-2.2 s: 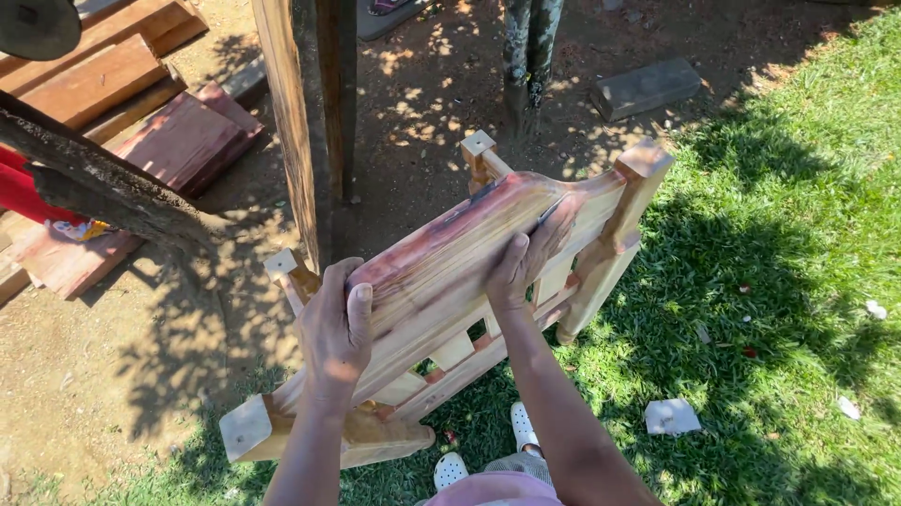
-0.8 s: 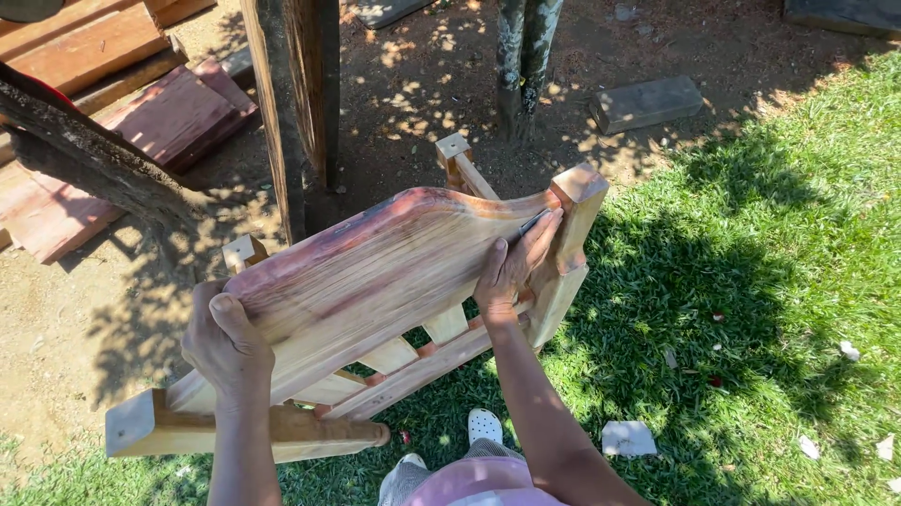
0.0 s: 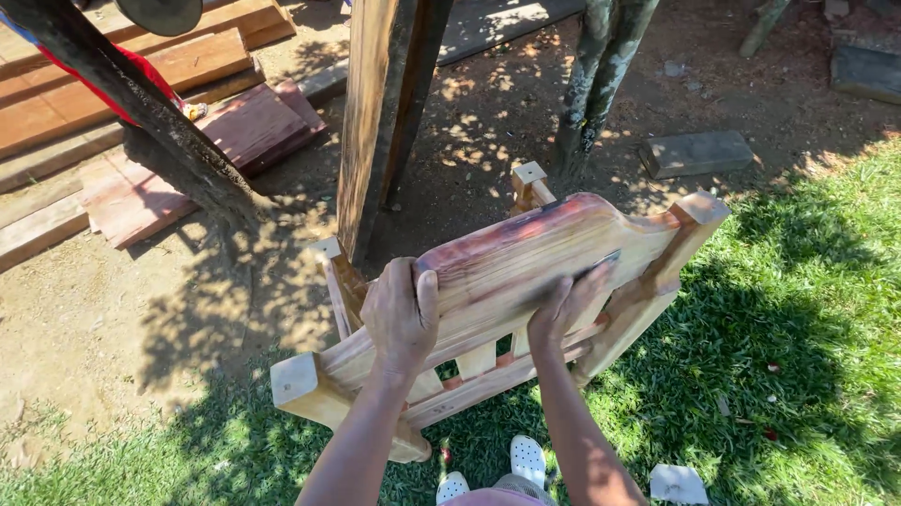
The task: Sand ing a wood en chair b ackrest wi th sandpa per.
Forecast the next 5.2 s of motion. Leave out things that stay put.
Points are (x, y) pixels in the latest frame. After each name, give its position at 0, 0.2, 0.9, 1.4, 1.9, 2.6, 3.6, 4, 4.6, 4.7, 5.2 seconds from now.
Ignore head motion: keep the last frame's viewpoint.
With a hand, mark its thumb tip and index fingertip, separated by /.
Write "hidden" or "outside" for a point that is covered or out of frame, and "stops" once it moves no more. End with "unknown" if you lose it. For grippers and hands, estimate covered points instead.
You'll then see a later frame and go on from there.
gray sandpaper piece: (602, 266) (518, 300) (588, 278) (557, 286) (606, 260) (594, 280) (588, 249) (589, 256) (528, 297) (518, 299) (511, 296)
left hand: (428, 270)/(417, 271) (423, 274)/(411, 273) (437, 277)/(423, 272) (442, 281)/(424, 285) (448, 283)/(429, 286) (452, 284)/(432, 285) (440, 281)/(426, 271) (442, 274)/(431, 265) (457, 275)/(438, 265) (456, 276)/(438, 264) (454, 280)/(435, 274)
right hand: (566, 281)/(610, 263) (487, 334)/(526, 299) (557, 296)/(598, 272) (523, 310)/(570, 275) (622, 255)/(648, 224) (592, 277)/(640, 260) (536, 282)/(580, 241) (542, 281)/(590, 247) (488, 342)/(526, 294) (477, 344)/(508, 297) (463, 345)/(503, 292)

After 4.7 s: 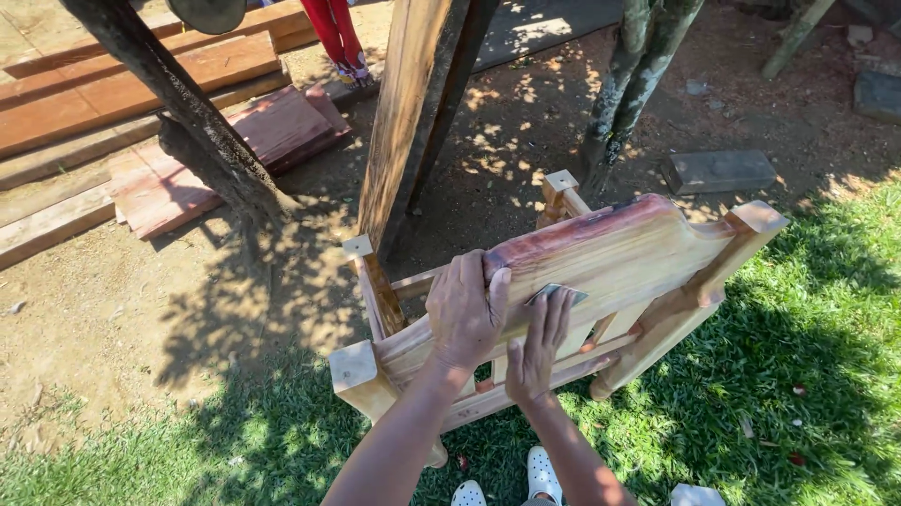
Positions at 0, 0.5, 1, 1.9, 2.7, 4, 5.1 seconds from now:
gray sandpaper piece: (558, 297) (554, 292) (543, 284) (559, 293) (516, 274) (494, 317) (443, 348)
left hand: (505, 269)/(484, 258) (502, 274)/(481, 268) (529, 298)/(495, 257) (611, 315)/(575, 287) (580, 284)/(541, 263) (562, 309)/(489, 308) (515, 330)/(447, 336)
right hand: (515, 341)/(548, 295) (504, 340)/(545, 289) (538, 335)/(532, 304) (655, 197)/(651, 155) (689, 177)/(607, 200) (601, 237)/(594, 215) (603, 218)/(603, 199)

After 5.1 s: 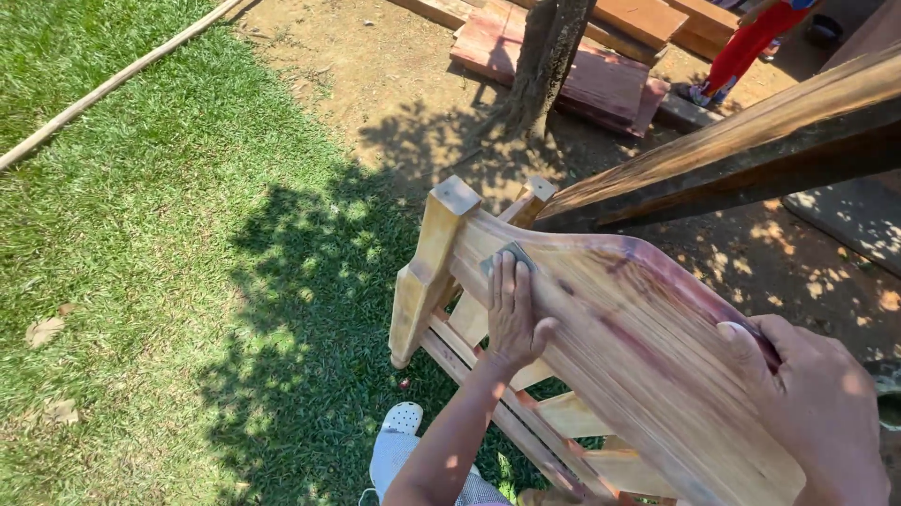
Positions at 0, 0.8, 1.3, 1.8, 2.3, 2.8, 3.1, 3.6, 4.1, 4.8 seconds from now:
gray sandpaper piece: (507, 261) (521, 313) (574, 320) (663, 346) (685, 365) (679, 367) (520, 257) (505, 237) (501, 236) (591, 317)
left hand: (557, 317)/(517, 260) (561, 366)/(522, 307) (620, 400)/(597, 330) (679, 422)/(669, 344) (707, 446)/(719, 384) (701, 448)/(716, 393) (575, 305)/(537, 261) (564, 294)/(524, 245) (544, 291)/(519, 240) (592, 373)/(610, 335)
right hand: (728, 333)/(751, 331) (728, 331)/(750, 334) (739, 326)/(751, 319) (798, 339)/(760, 309) (807, 343)/(748, 310) (823, 363)/(765, 344) (846, 378)/(793, 375) (853, 381)/(800, 391) (831, 381)/(781, 391) (823, 399)/(781, 402)

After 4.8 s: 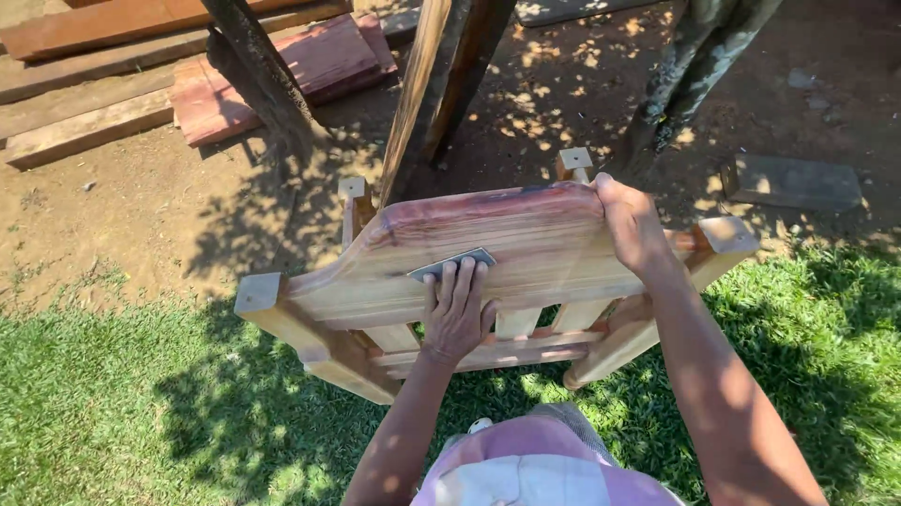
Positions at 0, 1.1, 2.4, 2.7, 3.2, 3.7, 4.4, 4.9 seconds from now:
gray sandpaper piece: (452, 266) (562, 230) (495, 169) (601, 172) (566, 181) (414, 201) (330, 247) (331, 249)
left hand: (492, 300)/(474, 266) (627, 251)/(579, 224) (529, 194)/(487, 164) (649, 214)/(612, 166) (619, 216)/(588, 171) (438, 215)/(407, 191) (365, 261)/(326, 238) (368, 273)/(325, 237)
right hand: (612, 183)/(599, 205) (704, 195)/(709, 207) (699, 209)/(703, 221) (707, 210)/(707, 217) (714, 213)/(713, 222) (692, 195)/(687, 195) (496, 188)/(513, 176) (497, 183)/(524, 187)

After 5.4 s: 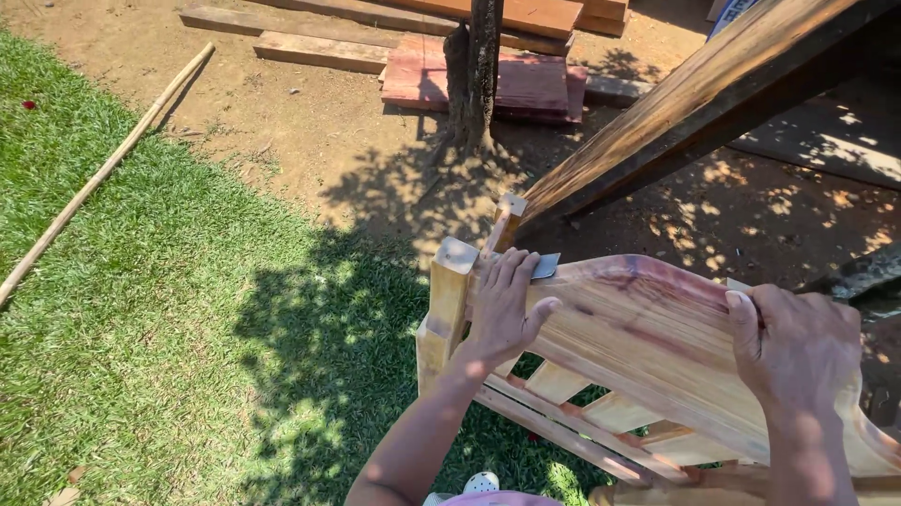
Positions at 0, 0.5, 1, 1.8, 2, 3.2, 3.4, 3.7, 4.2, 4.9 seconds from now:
gray sandpaper piece: (535, 266) (557, 267) (538, 270) (554, 272) (528, 268) (846, 348) (867, 399) (886, 416) outside (886, 429)
left hand: (560, 303)/(528, 252) (579, 308)/(543, 256) (555, 312)/(535, 260) (566, 304)/(541, 255) (544, 293)/(521, 252) (858, 397)/(880, 349) (834, 413)/(866, 392) (876, 421)/(877, 395) (890, 450)/outside (880, 426)/(851, 408)
right hand: (736, 299)/(757, 320) (735, 293)/(752, 315) (729, 296)/(753, 315) (727, 297)/(747, 313) (727, 295)/(749, 313) outside outside/(899, 423) outside outside outside

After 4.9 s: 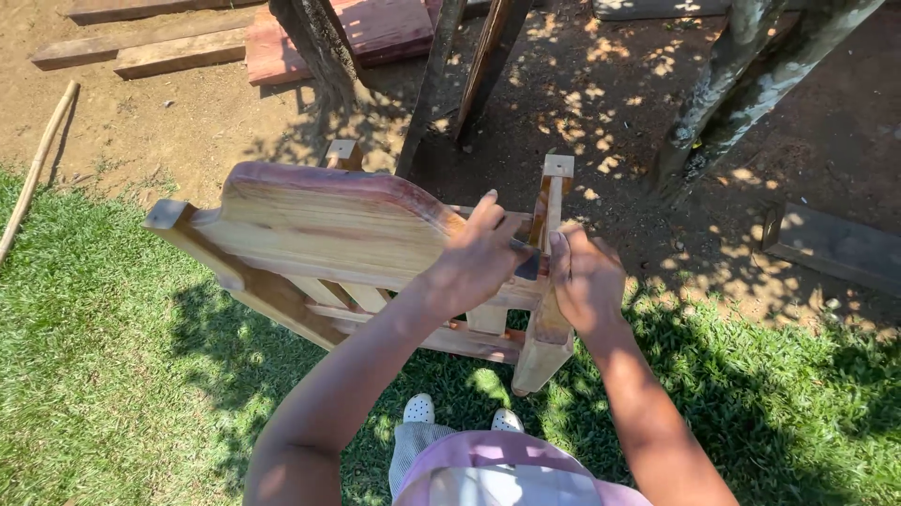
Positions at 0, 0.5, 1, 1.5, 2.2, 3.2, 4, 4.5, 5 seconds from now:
gray sandpaper piece: (528, 261) (542, 261) (542, 250) (527, 256) (507, 263) (516, 262) (538, 264) (513, 257) (486, 245)
left hand: (518, 260)/(503, 252) (524, 270)/(523, 264) (531, 259)/(537, 247) (488, 260)/(483, 259) (490, 253)/(489, 252) (504, 265)/(499, 259) (512, 269)/(513, 263) (497, 256)/(495, 250) (469, 247)/(478, 244)
right hand: (556, 236)/(556, 241) (590, 229)/(575, 228) (588, 229)/(575, 229) (580, 230)/(571, 230) (577, 228)/(572, 224) (577, 228)/(575, 222) (579, 229)/(571, 226) (577, 231)/(573, 228) (571, 236)/(567, 231)

